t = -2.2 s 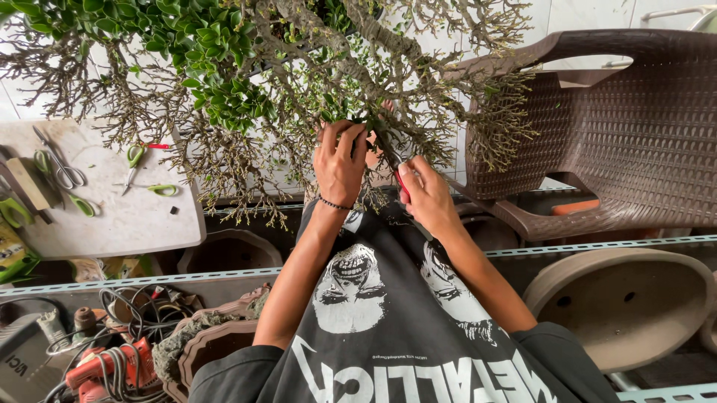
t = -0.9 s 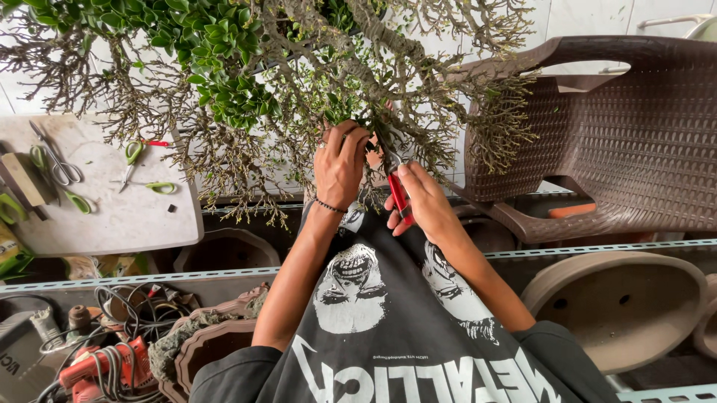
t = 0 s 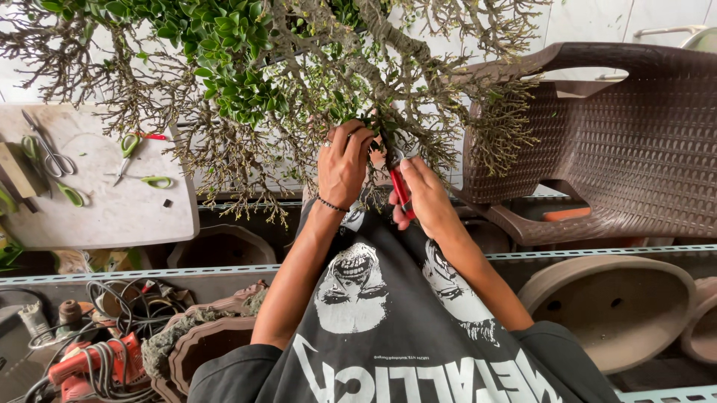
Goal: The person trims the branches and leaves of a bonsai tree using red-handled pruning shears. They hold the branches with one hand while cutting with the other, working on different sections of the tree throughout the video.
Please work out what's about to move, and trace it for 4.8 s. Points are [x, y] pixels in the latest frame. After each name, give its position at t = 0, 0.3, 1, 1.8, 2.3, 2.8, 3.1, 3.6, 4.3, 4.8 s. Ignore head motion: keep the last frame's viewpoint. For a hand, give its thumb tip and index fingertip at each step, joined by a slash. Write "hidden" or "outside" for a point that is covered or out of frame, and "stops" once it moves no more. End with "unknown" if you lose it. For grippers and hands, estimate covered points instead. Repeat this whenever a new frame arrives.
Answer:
red and white handled pruning shears: [399, 177] [399, 176] [403, 179] [404, 180] [400, 177] [395, 169] [395, 169] [402, 178] [425, 187] [422, 173]
left hand: [371, 137]/[372, 135] [370, 137]/[371, 135] [370, 140]/[370, 136] [370, 141]/[372, 138] [369, 142]/[372, 137] [370, 142]/[372, 137] [371, 143]/[372, 137] [359, 142]/[365, 135] [376, 165]/[371, 154] [358, 159]/[356, 131]
right hand: [404, 163]/[393, 171] [403, 164]/[393, 174] [409, 171]/[398, 181] [411, 166]/[397, 176] [412, 164]/[395, 173] [407, 154]/[388, 166] [407, 156]/[393, 167] [409, 172]/[397, 184] [423, 195]/[426, 175] [424, 177]/[423, 169]

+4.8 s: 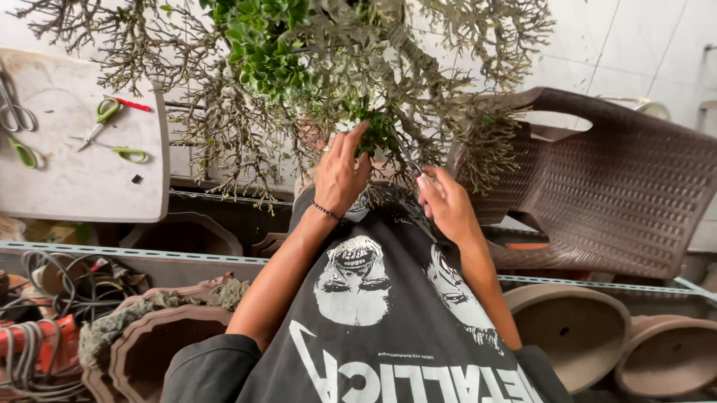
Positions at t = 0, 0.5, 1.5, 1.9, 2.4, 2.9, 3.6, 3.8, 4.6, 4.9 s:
red and white handled pruning shears: [420, 177] [435, 152] [420, 126] [423, 124] [417, 115] [412, 119] [409, 121] [412, 128] [417, 131] [410, 126]
left hand: [361, 153]/[367, 125] [364, 159]/[377, 141] [368, 168]/[385, 149] [369, 169]/[386, 151] [370, 170]/[386, 151] [369, 168]/[385, 150] [368, 169]/[385, 152] [366, 168]/[383, 150] [363, 172]/[384, 149] [363, 173]/[383, 151]
right hand: [423, 179]/[421, 174] [427, 160]/[444, 128] [417, 137]/[418, 106] [419, 136]/[428, 109] [421, 127]/[418, 94] [419, 130]/[408, 94] [406, 131]/[414, 102] [409, 137]/[418, 104] [413, 144]/[426, 114] [405, 136]/[416, 108]

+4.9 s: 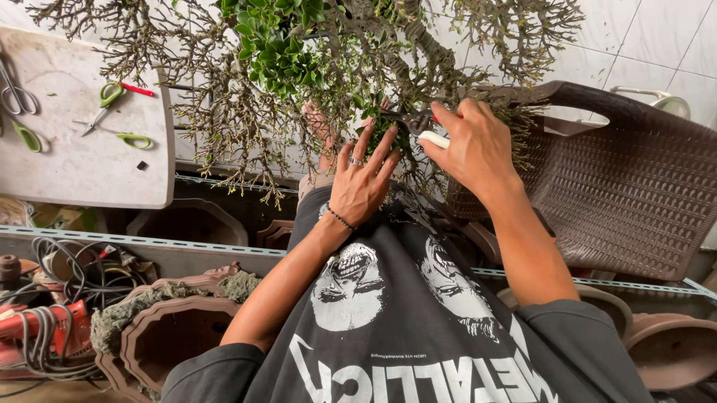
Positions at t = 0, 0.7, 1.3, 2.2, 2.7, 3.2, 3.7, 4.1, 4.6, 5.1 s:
red and white handled pruning shears: [428, 128] [426, 119] [411, 112] [432, 123] [430, 127] [426, 122] [429, 126] [427, 125] [423, 123] [419, 121]
right hand: [423, 138]/[435, 108] [423, 131]/[434, 98] [413, 113]/[432, 98] [430, 127]/[435, 133] [431, 118]/[430, 136] [429, 114]/[431, 131] [428, 124]/[431, 137] [423, 119]/[427, 134] [430, 119]/[432, 132] [416, 117]/[425, 139]

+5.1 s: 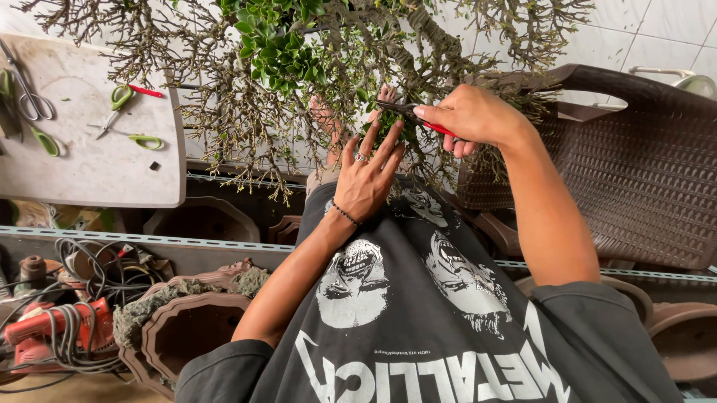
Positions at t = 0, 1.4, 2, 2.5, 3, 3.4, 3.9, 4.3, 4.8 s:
red and white handled pruning shears: [423, 114] [508, 167] [491, 165] [460, 166] [482, 165] [486, 166] [477, 167] [439, 157] [420, 161]
left hand: [382, 166]/[404, 146] outside unknown
right hand: [420, 110]/[431, 132] [502, 175]/[501, 153] [489, 171]/[488, 154] [452, 168]/[459, 142] [478, 173]/[486, 150] [481, 173]/[491, 149] [468, 178]/[484, 149] [436, 165]/[451, 135] [414, 172]/[433, 148]

